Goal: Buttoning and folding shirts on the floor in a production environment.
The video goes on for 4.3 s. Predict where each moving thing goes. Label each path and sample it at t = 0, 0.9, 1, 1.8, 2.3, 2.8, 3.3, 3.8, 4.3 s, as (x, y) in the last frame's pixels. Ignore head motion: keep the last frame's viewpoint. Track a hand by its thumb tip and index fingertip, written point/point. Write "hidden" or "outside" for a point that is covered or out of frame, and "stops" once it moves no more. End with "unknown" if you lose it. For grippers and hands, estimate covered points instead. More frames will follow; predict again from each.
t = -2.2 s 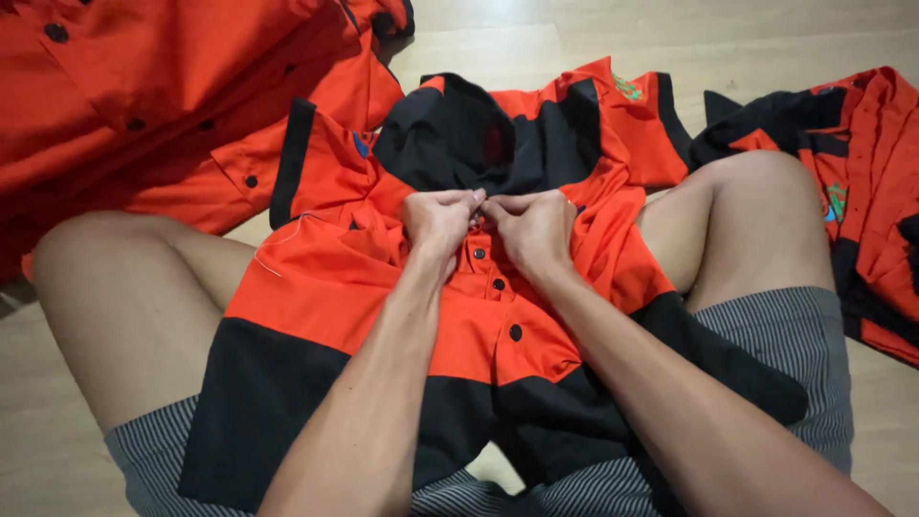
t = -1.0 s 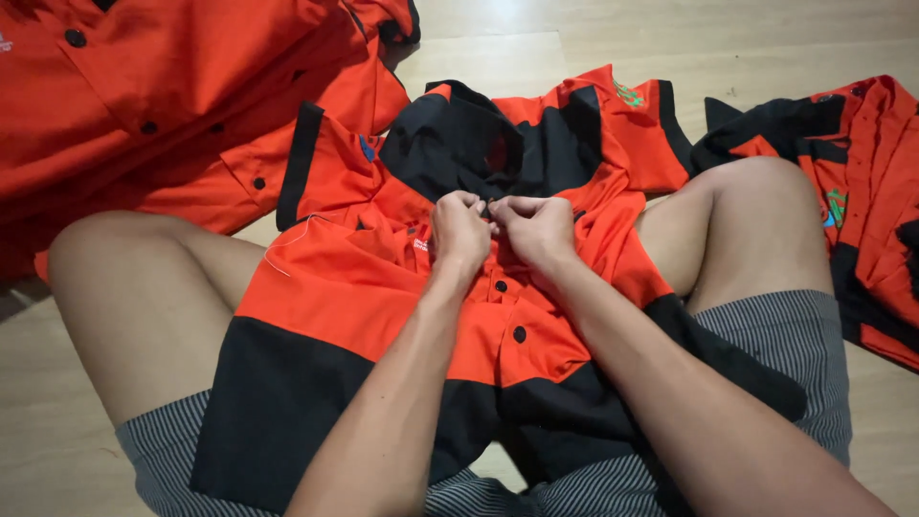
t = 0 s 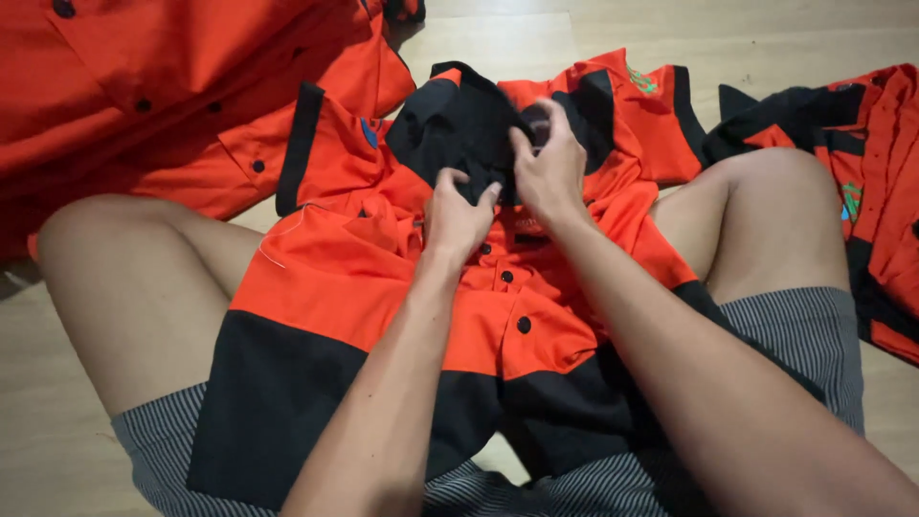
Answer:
left hand: (491, 186)/(465, 180) (479, 118)/(417, 101) (468, 124)/(420, 102) (435, 131)/(432, 111) (444, 146)/(450, 124) (409, 149)/(417, 139) (415, 145)/(423, 138) (417, 130)/(431, 138) (435, 114)/(434, 114)
right hand: (520, 133)/(537, 100) (547, 189)/(569, 193) (549, 186)/(572, 193) (550, 135)/(555, 139) (567, 135)/(554, 143) (543, 142)/(536, 150) (571, 118)/(547, 128) (572, 118)/(551, 133) (533, 145)/(560, 126)

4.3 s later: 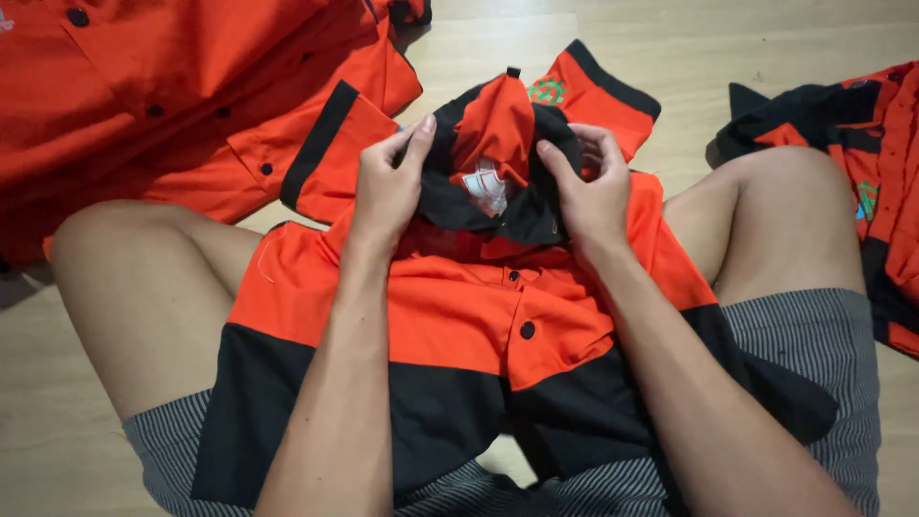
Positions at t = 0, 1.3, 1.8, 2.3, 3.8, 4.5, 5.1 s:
left hand: (440, 120)/(439, 119) (398, 123)/(424, 111) (473, 97)/(479, 85) (493, 107)/(496, 107) (413, 155)/(346, 119) (383, 114)/(402, 118) (426, 188)/(398, 153)
right hand: (538, 149)/(566, 130) (554, 129)/(560, 136) (524, 126)/(529, 101) (516, 124)/(517, 110) (536, 172)/(578, 154) (587, 136)/(565, 135) (534, 179)/(564, 118)

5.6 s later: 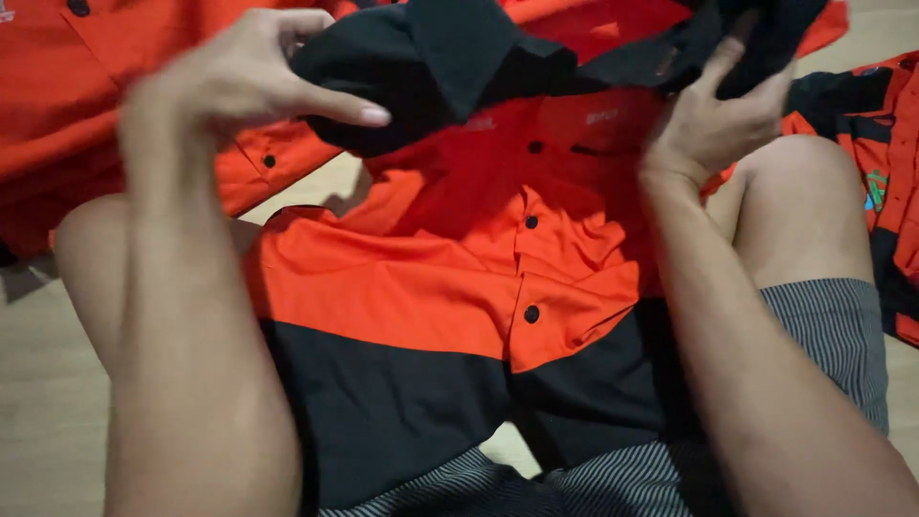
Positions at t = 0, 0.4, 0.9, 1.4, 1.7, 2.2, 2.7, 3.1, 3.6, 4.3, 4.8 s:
orange and black button-up shirt: (524, 208) (506, 175) (498, 208) (498, 204) (501, 201) (502, 195) outside (528, 108) (526, 142) (522, 141) (507, 120)
left hand: (378, 114)/(369, 62) (371, 20)/outside (368, 187)/(327, 146) (358, 146)/(342, 172) (374, 163)/(352, 171) (394, 125)/(383, 152) unknown
right hand: (746, 34)/(784, 29) outside (619, 141)/(653, 141) (627, 126)/(651, 139) (630, 127)/(670, 124) (632, 144)/(631, 161) outside (678, 122)/(710, 119) (661, 119)/(694, 123) (703, 78)/outside (737, 56)/(749, 53)

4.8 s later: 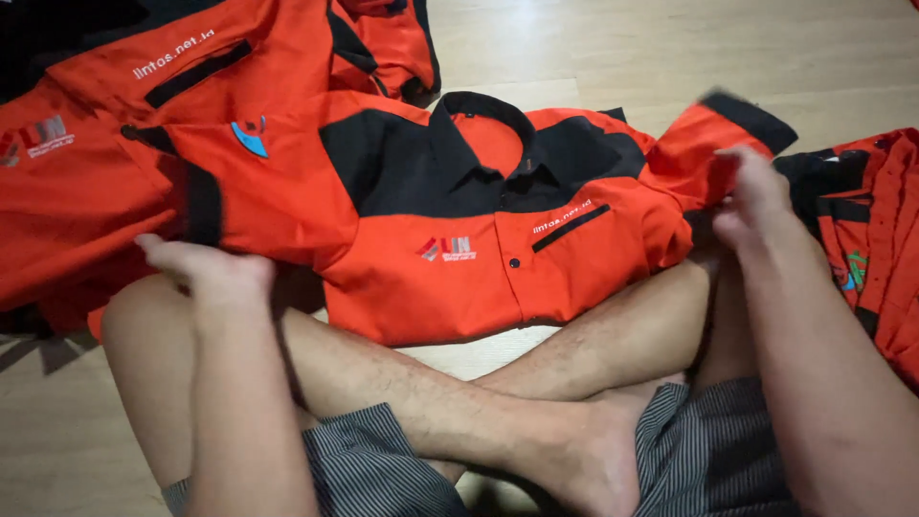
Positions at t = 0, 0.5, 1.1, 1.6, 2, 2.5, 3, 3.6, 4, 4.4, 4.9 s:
orange and black button-up shirt: (503, 230) (499, 233) (494, 222) (492, 225) (494, 223) (497, 225) (494, 224) (468, 204) (131, 17) (53, 46) (64, 57)
left hand: (148, 225)/(189, 187) (336, 192)/(320, 163) (420, 246)/(395, 196) (351, 293)/(335, 265) (364, 222)/(297, 229) (342, 230)/(322, 254) (382, 208)/(360, 198) (316, 205)/(278, 133) outside outside outside
right hand: (712, 163)/(723, 162) (632, 190)/(660, 194) (627, 216)/(706, 177) (563, 221)/(616, 178) (625, 194)/(674, 200) (629, 189)/(676, 196) (591, 189)/(654, 157) (611, 147)/(618, 132) outside outside outside

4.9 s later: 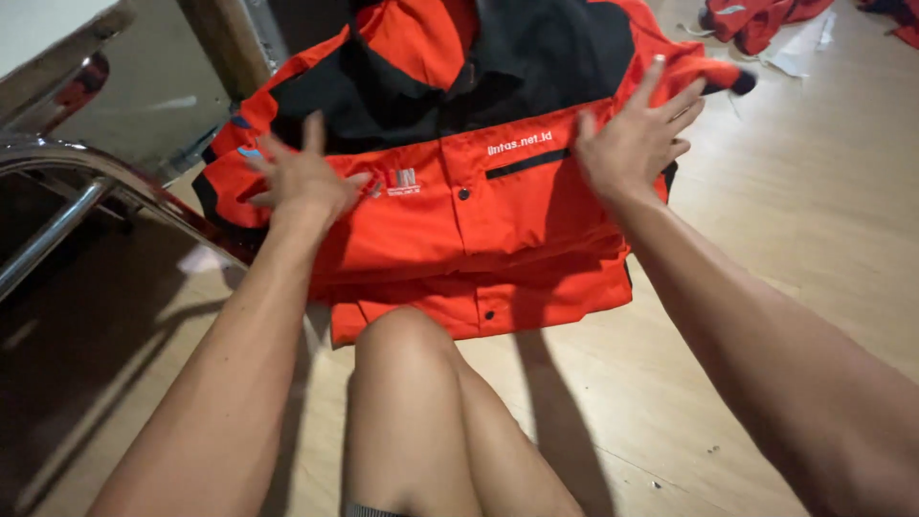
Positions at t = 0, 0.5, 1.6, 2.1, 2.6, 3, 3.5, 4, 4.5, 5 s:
orange and black button-up shirt: (457, 158) (446, 172) (614, 255) stops
left hand: (363, 179)/(308, 127) (413, 177)/(367, 116) outside outside outside outside outside outside outside outside
right hand: (587, 112)/(670, 59) (539, 126)/(572, 68) outside outside outside outside outside outside outside outside

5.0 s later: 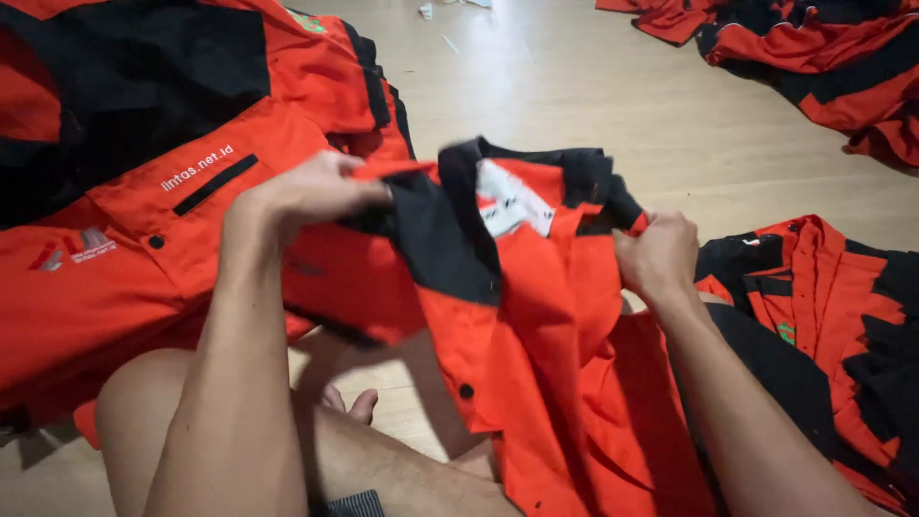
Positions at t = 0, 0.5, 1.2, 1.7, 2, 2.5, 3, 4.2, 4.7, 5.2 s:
orange and black button-up shirt: (553, 330) (500, 258) (495, 253) (484, 268) (478, 288) (476, 302) (482, 300) (484, 299) (528, 282) (531, 310)
left hand: (381, 204)/(380, 199) (322, 84)/(316, 48) (471, 330)/(458, 337) (425, 291)/(415, 292) (363, 273)/(361, 263) (398, 302)/(351, 294) (462, 314)/(442, 270) (435, 305)/(403, 287) (439, 265)/(402, 272) (410, 331)/(391, 361)
right hand: (608, 235)/(625, 244) (579, 155)/(611, 135) (494, 340)/(545, 306) (570, 279)/(587, 278) (631, 270)/(648, 248) (558, 298)/(564, 294) (551, 265)/(603, 240) (519, 291)/(527, 306) (575, 245)/(583, 263) (570, 405)/(646, 347)

